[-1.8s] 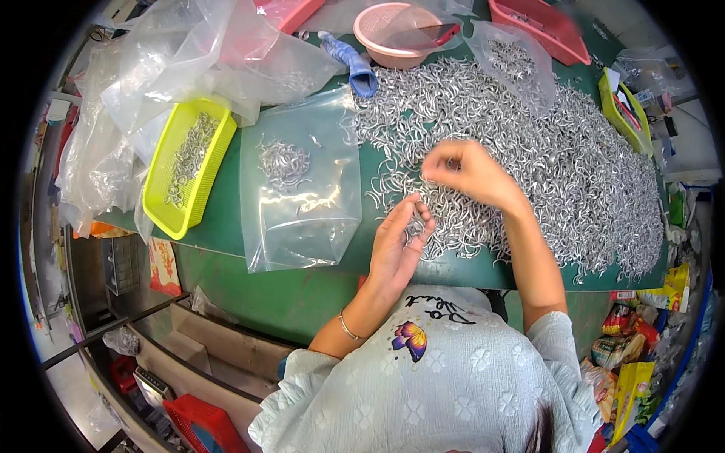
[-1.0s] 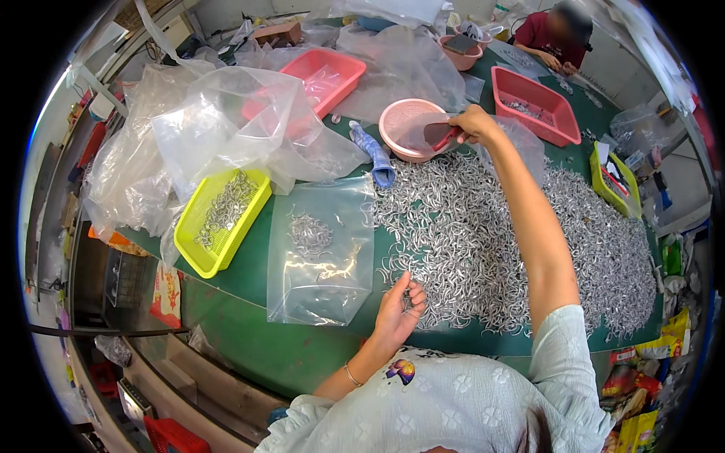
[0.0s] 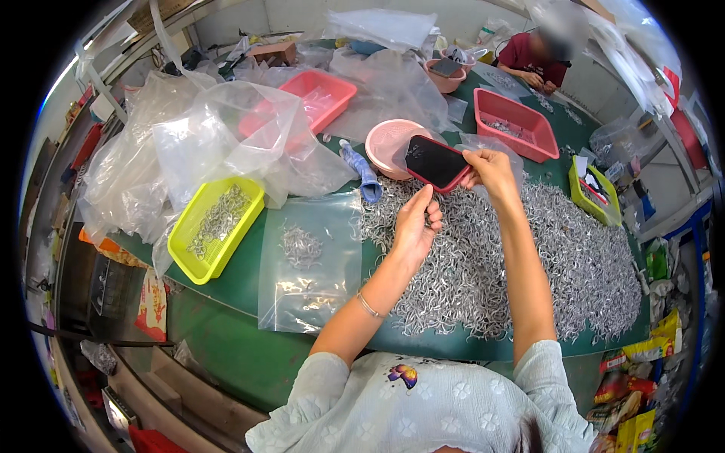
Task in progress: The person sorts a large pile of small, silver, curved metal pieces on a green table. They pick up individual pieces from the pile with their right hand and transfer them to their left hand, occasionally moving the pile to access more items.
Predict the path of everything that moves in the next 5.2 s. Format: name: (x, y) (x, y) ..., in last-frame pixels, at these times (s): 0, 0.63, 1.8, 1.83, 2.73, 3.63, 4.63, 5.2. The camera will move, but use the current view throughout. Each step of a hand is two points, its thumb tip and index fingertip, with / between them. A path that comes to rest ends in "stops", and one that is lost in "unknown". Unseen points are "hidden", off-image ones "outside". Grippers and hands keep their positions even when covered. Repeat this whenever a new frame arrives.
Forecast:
smartphone in a red case: (437, 163) (425, 155) stops
handful of curved silver metal pieces: (427, 219) (402, 303) (409, 308) (410, 306) (409, 307) (413, 312) (413, 308) (412, 317)
left hand: (429, 187)/(433, 189) (402, 278)/(414, 280) (403, 288)/(417, 287) (403, 289)/(417, 288) (401, 287)/(421, 281) (407, 289)/(422, 291) (411, 287)/(423, 282) (416, 293)/(427, 294)
right hand: (465, 151)/(462, 163) (435, 155)/(435, 155) (433, 276)/(432, 271) (431, 275)/(430, 269) (444, 254)/(446, 252) (438, 255)/(441, 255) (435, 291)/(436, 285) (446, 264)/(447, 258)

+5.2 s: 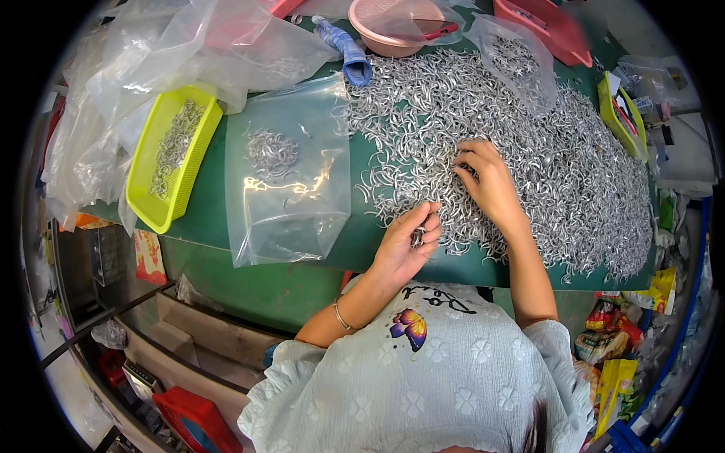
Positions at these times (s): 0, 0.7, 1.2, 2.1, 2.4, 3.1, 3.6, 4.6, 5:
small tangle of silver metal pieces: hidden hidden hidden hidden hidden hidden hidden (508, 177) (482, 167)
left hand: (422, 204)/(436, 206) (422, 192)/(436, 190) (433, 210)/(447, 207) (430, 204)/(441, 199) (436, 211)/(448, 209) (436, 212)/(448, 210) (436, 212)/(448, 211) stops
right hand: (459, 167)/(461, 160) (448, 181)/(450, 178) (460, 153)/(462, 146) (463, 169)/(464, 165) (479, 126)/(482, 120) (473, 167)/(483, 160) (488, 161)/(491, 156) (495, 176)/(499, 162) (487, 172)/(482, 160)

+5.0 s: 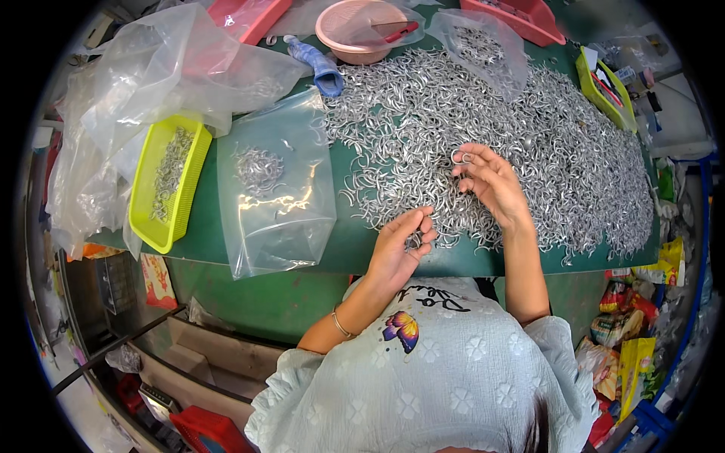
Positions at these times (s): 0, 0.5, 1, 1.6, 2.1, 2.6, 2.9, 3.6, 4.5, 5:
small tangle of silver metal pieces: (461, 159) (476, 166) (480, 166) (407, 203) hidden hidden hidden hidden hidden hidden
left hand: (418, 213)/(430, 210) (416, 214)/(429, 211) (419, 214)/(431, 210) (406, 213)/(418, 213) (398, 222)/(411, 214) (405, 218)/(423, 220) (402, 215)/(424, 223) (406, 217)/(425, 223) (412, 213)/(428, 205) (419, 222)/(432, 220)
right hand: (467, 162)/(461, 152) (455, 161)/(459, 163) (461, 165)/(461, 167) (409, 192)/(407, 200) (176, 155)/(179, 144) (426, 145)/(420, 125) (421, 186)/(414, 162) (440, 168)/(436, 154) (452, 194)/(454, 189) (471, 162)/(472, 159)

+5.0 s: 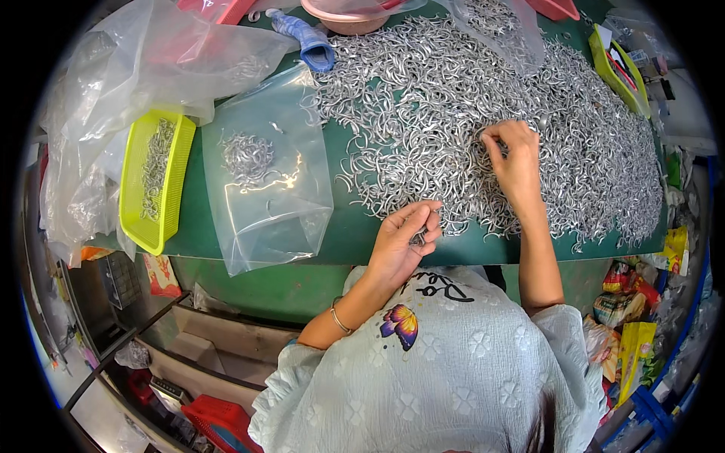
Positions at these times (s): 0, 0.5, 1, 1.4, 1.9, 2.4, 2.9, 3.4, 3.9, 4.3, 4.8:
handful of curved silver metal pieces: (419, 236) (421, 241) (429, 238) (430, 235) (432, 234) (438, 232) (437, 235) (445, 228) (438, 242) (439, 243) (436, 237)
left hand: (425, 209)/(439, 206) (427, 211)/(443, 215) (435, 212)/(450, 212) (435, 210)/(449, 208) (437, 210)/(452, 203) (439, 210)/(452, 198) (435, 211)/(452, 201) (444, 209)/(457, 197) (444, 221)/(459, 211) (446, 230)/(464, 216) (439, 213)/(450, 205)
right hand: (481, 141)/(483, 138) (474, 157)/(477, 155) (460, 148)/(466, 141) (480, 156)/(484, 153) (484, 172)/(486, 167) (488, 173)/(489, 169) (483, 183)/(480, 173) (476, 197)/(477, 193) (473, 212)/(465, 207) (479, 185)/(480, 179) (466, 190)/(470, 179)

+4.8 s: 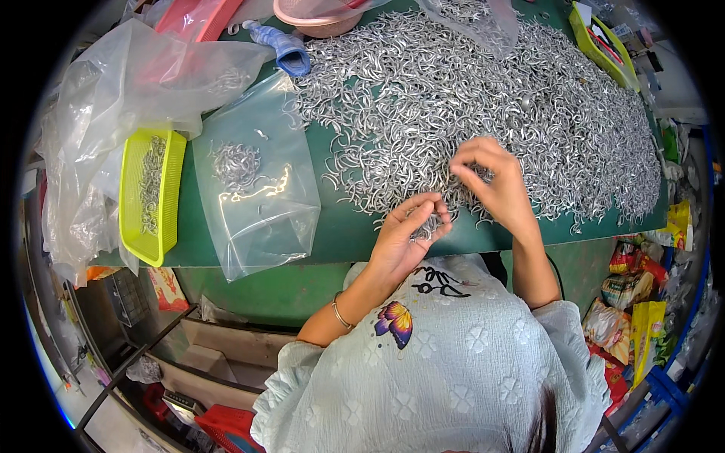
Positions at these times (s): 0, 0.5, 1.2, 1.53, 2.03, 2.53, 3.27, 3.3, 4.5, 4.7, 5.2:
right hand: (452, 178)/(454, 167) (453, 156)/(457, 153) (456, 180)/(457, 174) (463, 133)/(461, 127) (453, 188)/(450, 178) (419, 132)/(421, 129) (420, 130)/(419, 128) (420, 129)/(420, 127) (430, 145)/(427, 142) (438, 147)/(439, 144) (485, 178)/(485, 169)

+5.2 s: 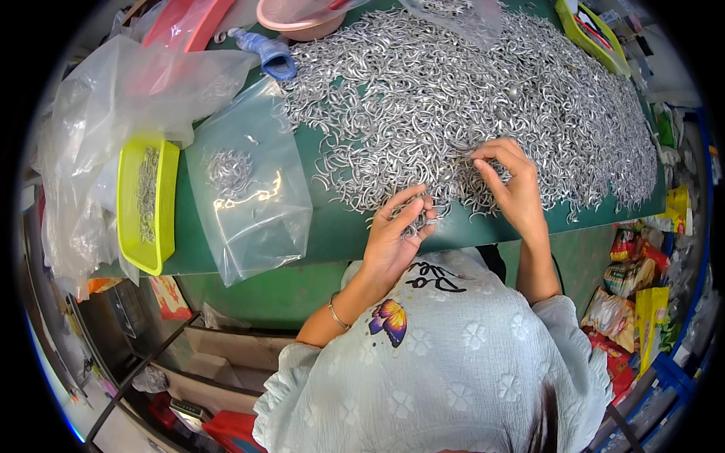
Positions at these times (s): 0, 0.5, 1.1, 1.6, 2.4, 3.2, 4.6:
handful of curved silver metal pieces: (417, 220) (411, 222) (278, 274) (222, 185) (236, 157) stops
left hand: (414, 203)/(423, 186) (402, 198)/(423, 194) (259, 261)/(264, 250) (203, 183)/(201, 175) (236, 272)/(220, 270) (363, 208)/(382, 188) (435, 246)/(443, 217)
right hand: (475, 170)/(474, 161) (484, 186)/(484, 178) (474, 179)/(473, 174) (477, 180)/(475, 176) (411, 218)/(407, 181) (461, 169)/(462, 152) (473, 183)/(480, 181)

